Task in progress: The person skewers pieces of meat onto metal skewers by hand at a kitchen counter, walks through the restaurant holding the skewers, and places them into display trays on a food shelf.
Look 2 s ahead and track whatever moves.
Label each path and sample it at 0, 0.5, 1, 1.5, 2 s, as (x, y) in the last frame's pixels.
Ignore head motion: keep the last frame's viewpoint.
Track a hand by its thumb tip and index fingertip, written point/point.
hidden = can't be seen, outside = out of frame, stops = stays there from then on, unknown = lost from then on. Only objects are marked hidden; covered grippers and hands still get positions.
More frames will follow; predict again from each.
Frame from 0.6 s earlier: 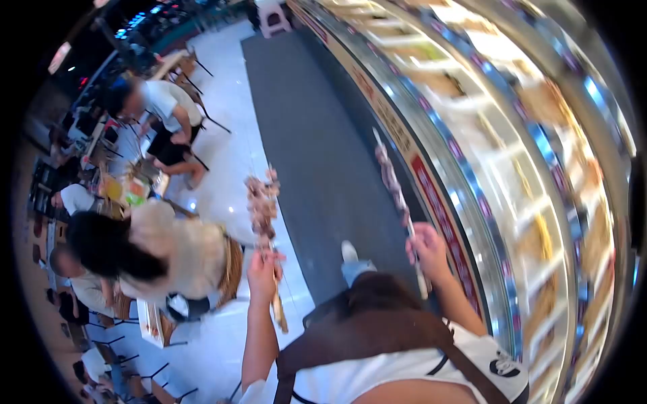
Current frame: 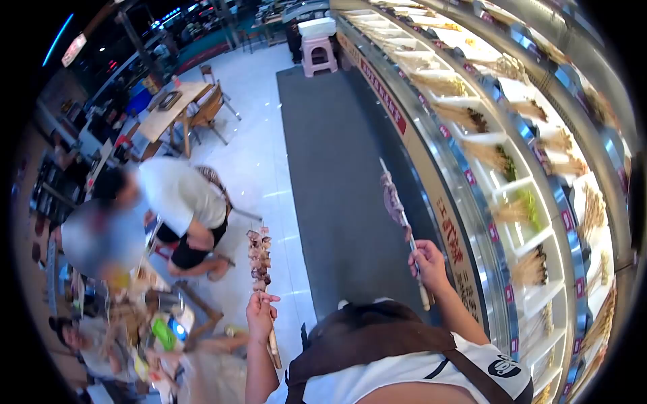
bunch of chunky meat skewers: (262, 281) (265, 102) (279, 43) (294, 24) (313, 14)
dark meat skewer with wooden handle: (403, 224) (359, 80) (340, 32) (347, 15) (358, 14)
left hand: (267, 297)/(269, 297) (264, 113)/(266, 112) (277, 47)/(278, 47) (291, 26)/(292, 26) (308, 15)/(309, 15)
right hand: (416, 250)/(414, 246) (360, 87)/(360, 87) (340, 33)/(341, 34) (346, 16)/(345, 17) (358, 14)/(358, 14)

